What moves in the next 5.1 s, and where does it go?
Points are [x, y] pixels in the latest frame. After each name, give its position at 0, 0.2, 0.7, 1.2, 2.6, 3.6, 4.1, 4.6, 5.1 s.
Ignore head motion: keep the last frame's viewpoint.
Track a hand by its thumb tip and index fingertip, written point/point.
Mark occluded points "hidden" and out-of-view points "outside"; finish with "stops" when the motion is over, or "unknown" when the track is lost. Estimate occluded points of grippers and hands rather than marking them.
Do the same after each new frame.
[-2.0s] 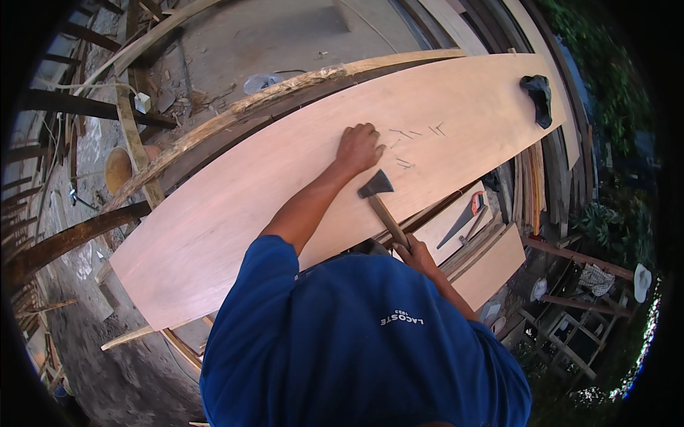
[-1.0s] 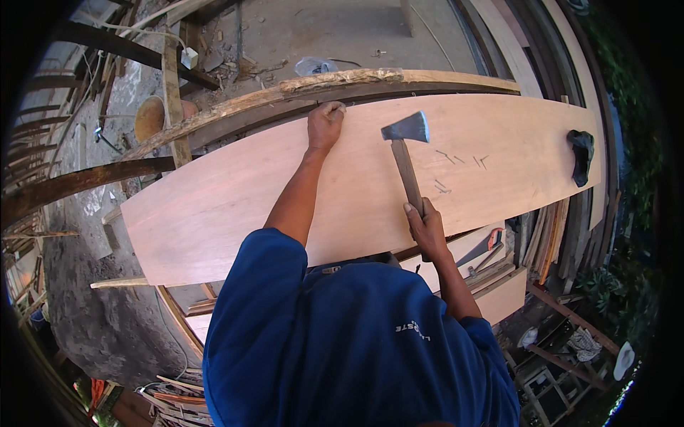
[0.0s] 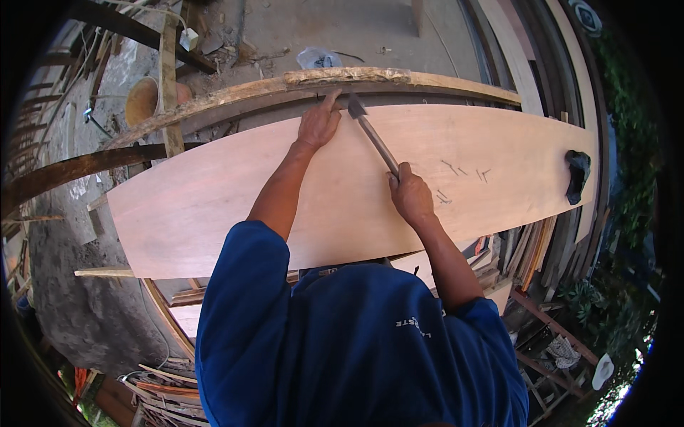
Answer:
hatchet with wooden handle: [375, 139] [402, 122] [380, 138] [370, 135] [418, 253] [428, 251] [431, 250] [397, 234] [359, 222]
few small nails: hidden hidden hidden hidden [438, 149] [462, 153] [422, 187] [303, 227] [224, 181]
left hand: [339, 112]/[339, 90] [334, 113]/[334, 92] [329, 104]/[326, 85] [305, 164]/[286, 145] [428, 156]/[433, 149] [452, 159]/[448, 160] [418, 184]/[419, 185] [298, 227]/[303, 222] [221, 178]/[227, 180]
right hand: [391, 171]/[403, 170] [398, 164]/[410, 167] [386, 174]/[399, 171] [387, 170]/[398, 168] [422, 280]/[423, 274] [434, 277]/[432, 277] [440, 273]/[438, 272] [409, 259]/[409, 252] [366, 254]/[372, 257]

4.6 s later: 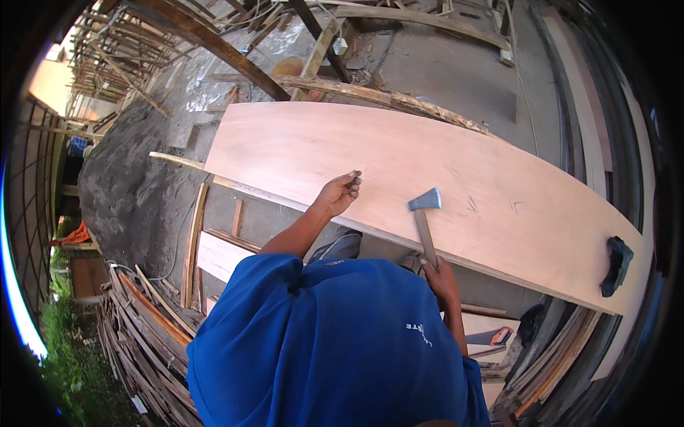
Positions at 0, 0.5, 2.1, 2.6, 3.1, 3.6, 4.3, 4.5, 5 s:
hatchet with wooden handle: [425, 233] [399, 204] [345, 112] [338, 106] [335, 119] [335, 130] [320, 164] [308, 149] [289, 116]
few small nails: [356, 177] [323, 130] hidden [275, 185] [258, 210] [267, 180] [289, 109] stops
left hand: [352, 173]/[358, 174] [322, 126]/[325, 132] [294, 130]/[298, 131] [276, 177]/[282, 179] [257, 201]/[262, 202] [264, 177]/[268, 175] [291, 107]/[293, 107] stops
right hand: [424, 259]/[428, 261] [391, 231]/[395, 240] [337, 137]/[347, 139] [333, 134]/[344, 135] [337, 137]/[347, 137] [340, 153]/[351, 152] [308, 184]/[310, 192] [296, 170]/[300, 178] [285, 134]/[292, 135]

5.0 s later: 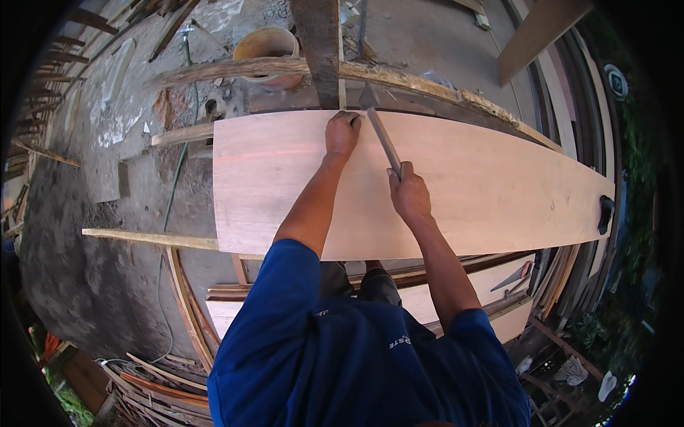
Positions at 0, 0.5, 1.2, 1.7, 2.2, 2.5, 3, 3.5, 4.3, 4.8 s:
hatchet with wooden handle: [385, 140] [404, 126] [389, 138] [382, 179] [326, 132] [315, 131] [322, 114] [314, 133] [400, 225] [490, 260]
few small nails: [354, 120] [311, 224] [297, 223] [276, 120] [284, 121] [291, 118] hidden hidden hidden hidden
left hand: [361, 119]/[358, 116] [310, 220]/[312, 213] [296, 221]/[296, 214] [279, 120]/[277, 119] [287, 118]/[284, 116] [292, 121]/[290, 114] [269, 130]/[260, 114] [268, 131]/[259, 114] [299, 145]/[281, 127] [500, 203]/[506, 189]
right hand: [392, 172]/[403, 173] [393, 168]/[404, 168] [392, 171]/[402, 169] [384, 211]/[393, 213] [336, 174]/[350, 174] [329, 162]/[343, 158] [329, 155]/[343, 151] [333, 160]/[344, 155] [407, 258]/[410, 261] [478, 288]/[473, 286]

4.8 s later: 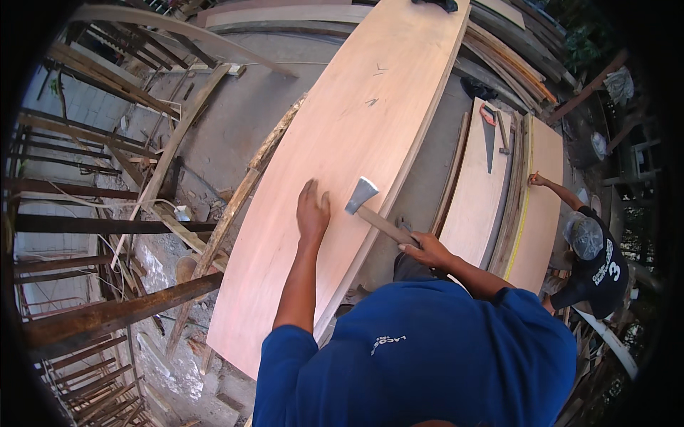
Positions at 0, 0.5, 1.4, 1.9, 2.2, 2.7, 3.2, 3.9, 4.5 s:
hatchet with wooden handle: [381, 222] [456, 178] [462, 143] [420, 65] [394, 46] [399, 53] [399, 53] [399, 53] [455, 51]
bunch of small nails: [375, 86] [375, 86] [377, 76] [361, 81] [365, 111] [365, 90] [373, 91] [430, 112] [419, 104]
left hand: [325, 194]/[314, 181] [373, 110]/[373, 105] [372, 71]/[370, 79] [362, 77]/[361, 81] [358, 101]/[358, 97] [371, 87]/[367, 85] [377, 85]/[375, 85] [431, 107]/[434, 110] [424, 98]/[422, 99]
right hand: [402, 250]/[408, 245] [466, 204]/[469, 211] [475, 168]/[479, 179] [434, 82]/[438, 87] [393, 66]/[394, 64] [393, 79]/[391, 78] [429, 78]/[425, 79] [438, 96]/[433, 87] [473, 87]/[467, 84]

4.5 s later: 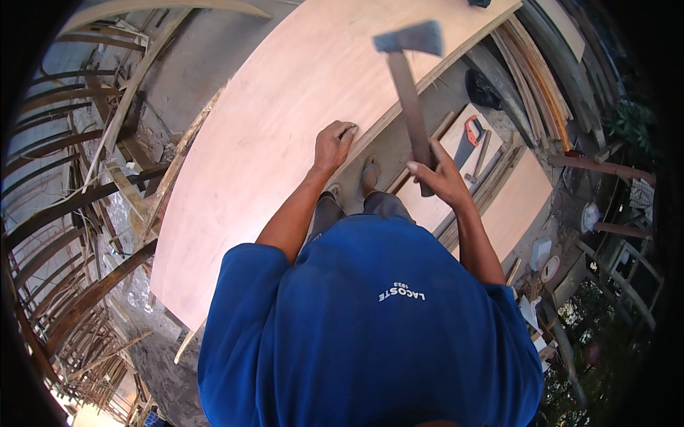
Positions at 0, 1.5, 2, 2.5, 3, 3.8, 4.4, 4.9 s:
hatchet with wooden handle: [409, 96] [390, 158] [377, 151] [378, 149] [368, 180] [343, 187] [332, 197] [349, 193]
bunch of small nails: [348, 130] [302, 211] [306, 225] [311, 236] [316, 245] [298, 179] [302, 184] [297, 226]
left hand: [353, 130]/[353, 128] [302, 202]/[309, 199] [308, 213]/[312, 212] [320, 232]/[318, 235] [322, 253]/[327, 250] [306, 177]/[306, 172] [305, 183]/[306, 176] [293, 221]/[295, 212]
right hand: [409, 161]/[411, 145] [373, 185]/[386, 180] [379, 177]/[392, 176] [382, 177]/[393, 174] [379, 207]/[392, 204] [360, 211]/[372, 207] [355, 221]/[369, 214] [352, 215]/[362, 205]

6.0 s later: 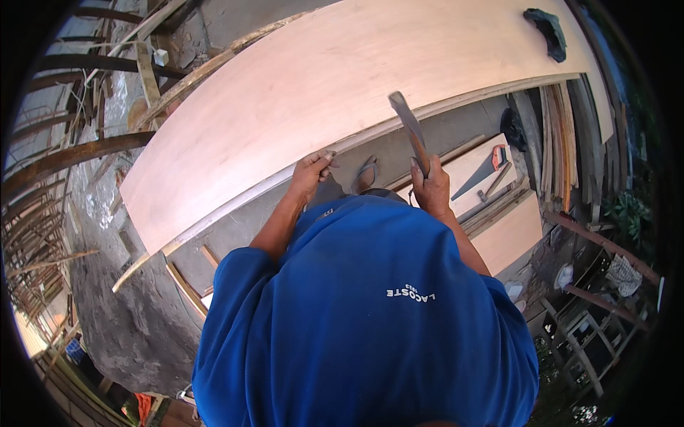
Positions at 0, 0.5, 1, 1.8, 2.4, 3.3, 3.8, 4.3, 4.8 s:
hatchet with wooden handle: [414, 137] [388, 157] [346, 160] [340, 150] [350, 156] [282, 226] [247, 221] [228, 217] [239, 209]
bunch of small nails: [324, 162] [324, 135] [327, 136] [263, 196] [255, 215] [232, 188] [218, 197] [219, 198] [211, 225]
left hand: [331, 157]/[337, 158] [329, 136]/[330, 133] [332, 136]/[333, 131] [263, 185]/[269, 183] [255, 205]/[260, 205] [234, 187]/[237, 184] [221, 197]/[223, 194] [222, 198]/[223, 194] [208, 217]/[212, 210]
right hand: [409, 167]/[420, 167] [384, 188]/[391, 192] [343, 194]/[357, 198] [339, 184]/[351, 186] [347, 187]/[360, 190] [276, 251]/[282, 254] [244, 248]/[256, 251] [234, 241]/[249, 243] [243, 236]/[256, 236]

